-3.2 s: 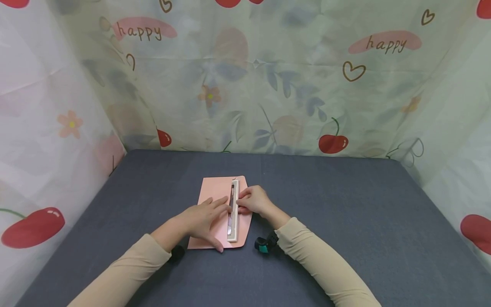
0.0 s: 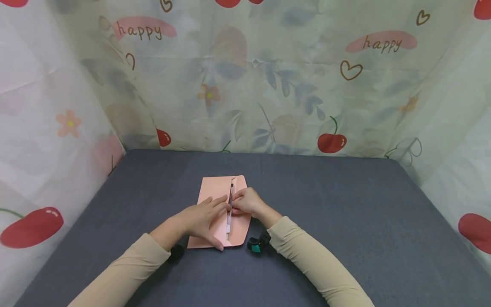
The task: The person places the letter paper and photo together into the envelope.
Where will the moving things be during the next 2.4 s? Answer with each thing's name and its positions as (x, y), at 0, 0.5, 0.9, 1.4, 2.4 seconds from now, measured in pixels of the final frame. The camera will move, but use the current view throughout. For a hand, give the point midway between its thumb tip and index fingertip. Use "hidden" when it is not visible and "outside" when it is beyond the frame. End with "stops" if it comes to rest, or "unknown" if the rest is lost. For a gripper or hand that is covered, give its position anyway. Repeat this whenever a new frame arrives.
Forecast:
right hand: (232, 202) (232, 202) (231, 202) (234, 201) (245, 192)

